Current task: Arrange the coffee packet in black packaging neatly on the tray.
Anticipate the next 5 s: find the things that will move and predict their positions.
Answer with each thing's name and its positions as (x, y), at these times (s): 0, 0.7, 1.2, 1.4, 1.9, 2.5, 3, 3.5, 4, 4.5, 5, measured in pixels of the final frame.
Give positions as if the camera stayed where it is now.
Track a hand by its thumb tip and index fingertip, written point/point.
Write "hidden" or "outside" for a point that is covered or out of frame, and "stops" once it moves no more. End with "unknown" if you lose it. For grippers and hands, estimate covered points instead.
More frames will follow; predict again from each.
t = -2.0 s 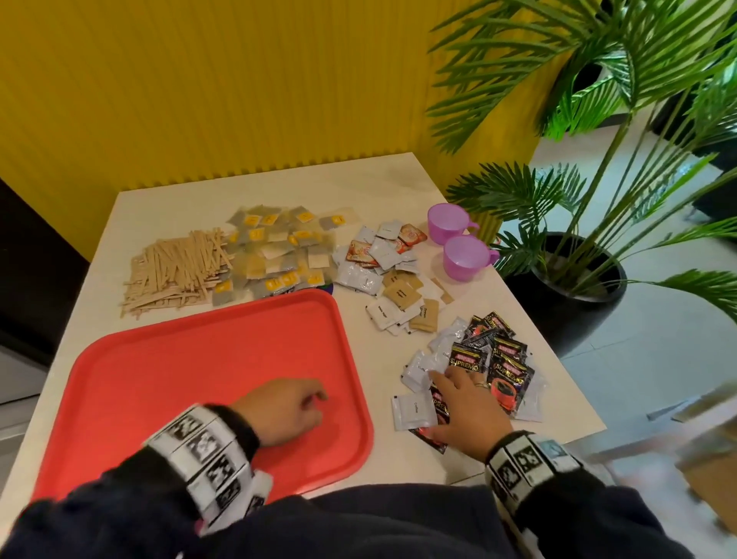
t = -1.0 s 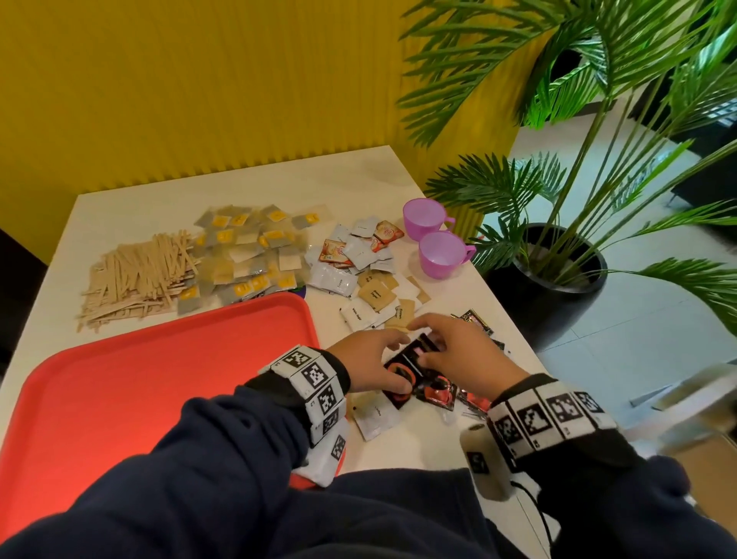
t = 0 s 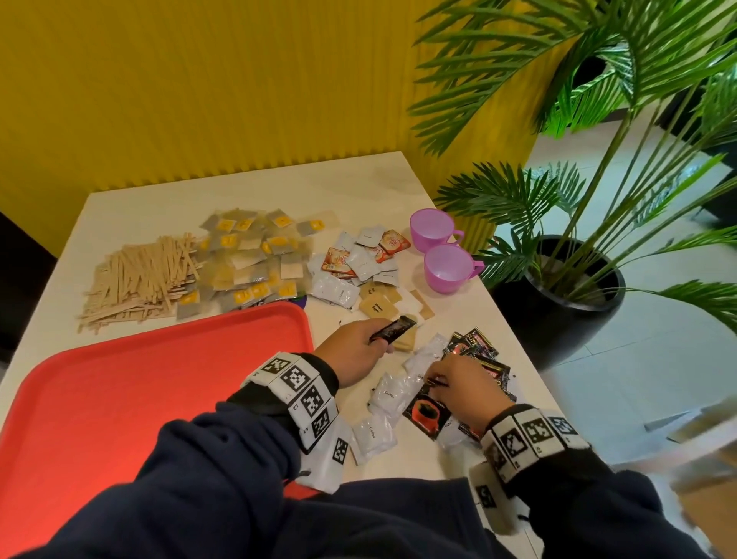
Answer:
stack of black coffee packets: (393, 330) (407, 323) (399, 321) (398, 321) (414, 342) (402, 315) (396, 306) (386, 298) (381, 303) (380, 296) (374, 291)
few black coffee packets: (495, 371) (482, 409) (479, 401) (481, 395) hidden hidden hidden hidden hidden hidden hidden
black coffee packet: hidden (462, 369) (462, 369) (462, 369) (462, 369) (462, 369) (457, 365) (436, 319) hidden hidden hidden
pair of black coffee packets: (472, 343) (472, 343) (472, 343) (472, 343) (472, 343) (472, 343) (472, 343) (472, 343) (472, 343) (453, 345) (458, 320)
left hand: (384, 339)/(398, 339) (406, 341)/(412, 338) (418, 335)/(406, 327) (420, 334)/(408, 327) (432, 360)/(439, 327) (400, 343)/(426, 325) (414, 336)/(418, 315) (413, 295)/(415, 306) (395, 315)/(409, 299) (410, 307)/(407, 287) (401, 293)/(400, 280)
right hand: (432, 385)/(424, 374) (477, 427)/(475, 337) (482, 401)/(473, 329) (482, 382)/(465, 351) (421, 337)/(420, 308) (442, 311)/(450, 287) (459, 384)/(458, 342) (443, 319)/(448, 318) (454, 324)/(454, 296) (445, 375)/(466, 310) (473, 310)/(469, 297)

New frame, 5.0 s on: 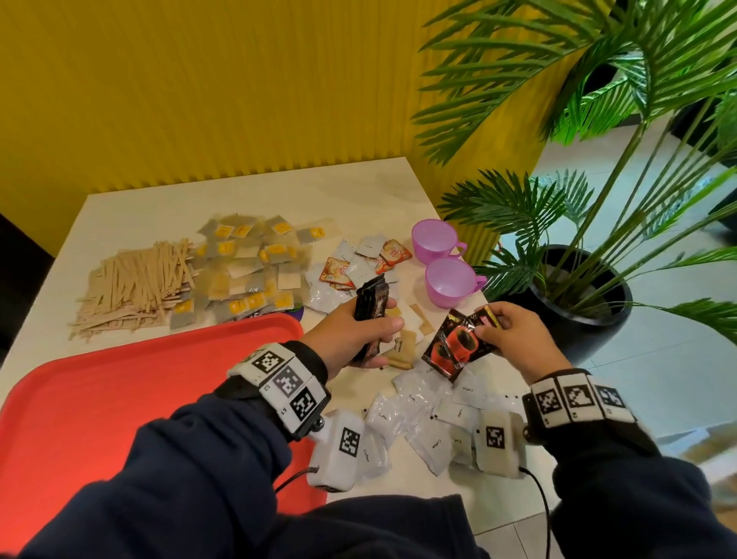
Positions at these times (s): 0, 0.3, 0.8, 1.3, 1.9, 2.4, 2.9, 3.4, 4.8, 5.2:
stack of black coffee packets: (371, 311) (376, 314) (345, 310) (306, 308) (268, 335) (272, 334) (270, 333) (272, 340) (274, 349) (279, 349)
pair of black coffee packets: (458, 342) (425, 330) (374, 300) hidden hidden hidden hidden hidden hidden hidden
left hand: (399, 315)/(399, 299) (413, 321)/(410, 312) (366, 332)/(363, 322) (326, 337)/(337, 301) (265, 357)/(278, 328) (279, 347)/(289, 329) (270, 354)/(273, 315) (278, 353)/(271, 311) (279, 365)/(278, 326) (280, 371)/(281, 326)
right hand: (474, 329)/(471, 316) (443, 310)/(446, 295) (401, 284)/(413, 267) (315, 309)/(334, 273) (266, 348)/(258, 332) (261, 348)/(261, 322) (266, 360)/(261, 319) (282, 363)/(264, 318) (293, 353)/(277, 329) (298, 361)/(279, 333)

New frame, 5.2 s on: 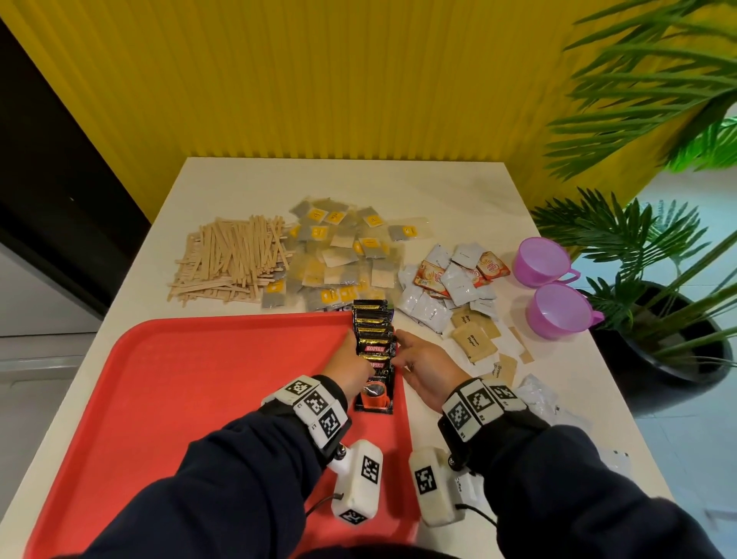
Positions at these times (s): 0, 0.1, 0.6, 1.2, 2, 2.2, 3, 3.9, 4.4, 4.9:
left hand: (373, 374)/(375, 326) (372, 373)/(377, 329) (371, 370)/(375, 331) (371, 353)/(372, 314) (363, 379)/(350, 386) (363, 368)/(349, 378) (364, 358)/(356, 360) (364, 350)/(360, 328) (364, 345)/(354, 334) (359, 343)/(352, 330)
right hand: (396, 369)/(376, 335) (395, 371)/(373, 333) (388, 359)/(370, 323) (386, 317)/(372, 302) (391, 419)/(367, 413) (396, 413)/(371, 405) (394, 418)/(366, 401) (397, 424)/(368, 402) (399, 420)/(373, 401) (411, 409)/(389, 392)

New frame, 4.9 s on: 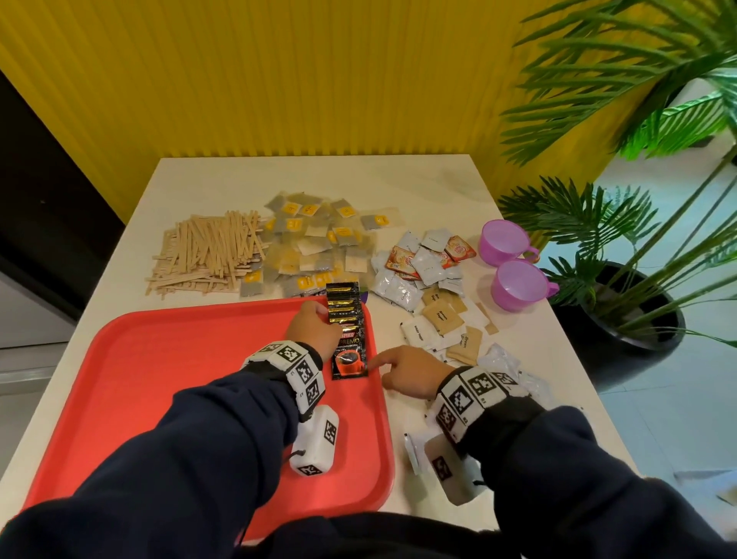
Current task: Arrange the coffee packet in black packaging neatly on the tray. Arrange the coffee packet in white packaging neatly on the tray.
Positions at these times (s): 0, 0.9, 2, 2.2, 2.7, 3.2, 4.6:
stack of black coffee packets: (348, 330) (349, 309) stops
stack of white coffee packets: (504, 363) (424, 427) (408, 344) (432, 362) (430, 332) (436, 339) (451, 330)
left hand: (334, 323)/(327, 311) (434, 359)/(428, 349) (408, 338)/(417, 339) (433, 342)/(440, 346) (424, 328)/(429, 316) (452, 348)/(456, 344) (476, 354)/(475, 341)
right hand: (384, 378)/(364, 366) (430, 415)/(425, 412) (446, 376)/(444, 365) (437, 362)/(433, 349) (466, 321)/(476, 317) (440, 342)/(432, 310) (459, 351)/(465, 345)

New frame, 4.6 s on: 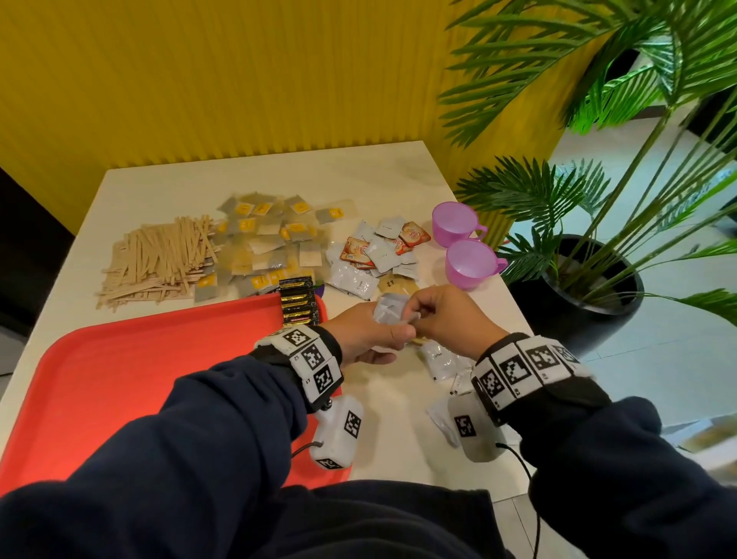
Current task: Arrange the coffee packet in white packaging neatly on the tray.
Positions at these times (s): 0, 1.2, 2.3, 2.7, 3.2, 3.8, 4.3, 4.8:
stack of white coffee packets: (391, 311) (396, 306) (387, 298) (392, 295) (385, 294) (398, 297) (403, 307) (401, 317)
loose pile of white coffee packets: (451, 392) (451, 392) (451, 392) (451, 392) (451, 392) (451, 392) (451, 392) (482, 405)
left hand: (416, 332)/(415, 319) (418, 319)/(412, 304) (416, 328)/(405, 309) (412, 322)/(418, 297) (397, 323)/(409, 308) (418, 307)/(419, 299) (413, 335)/(424, 296) (408, 347)/(420, 324)
right hand: (402, 331)/(405, 325) (409, 322)/(416, 320) (434, 327)/(433, 323) (409, 309)/(423, 290) (448, 346)/(466, 324) (421, 319)/(430, 313) (422, 324)/(439, 306) (456, 410)/(496, 354)

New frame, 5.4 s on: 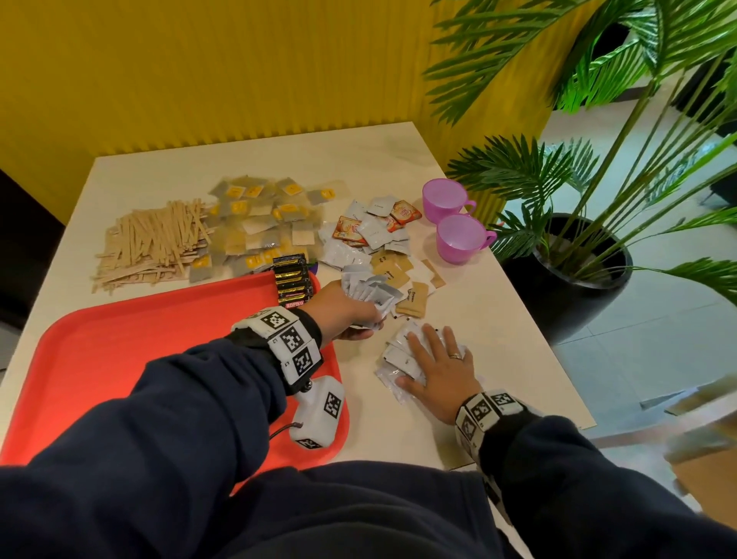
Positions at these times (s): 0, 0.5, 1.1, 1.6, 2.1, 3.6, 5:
stack of white coffee packets: (371, 294) (369, 290) (367, 291) (357, 271) (348, 272) (302, 320) (303, 346)
left hand: (379, 324)/(388, 302) (377, 317)/(378, 301) (392, 309)/(386, 295) (374, 296)/(377, 276) (367, 293)/(363, 274) (331, 351)/(340, 321) (300, 363)/(300, 341)
right hand: (400, 372)/(407, 332) (395, 363)/(390, 343) (384, 302)/(386, 299) (405, 379)/(389, 342) (385, 358)/(382, 356) (307, 336)/(276, 260) (309, 381)/(291, 319)

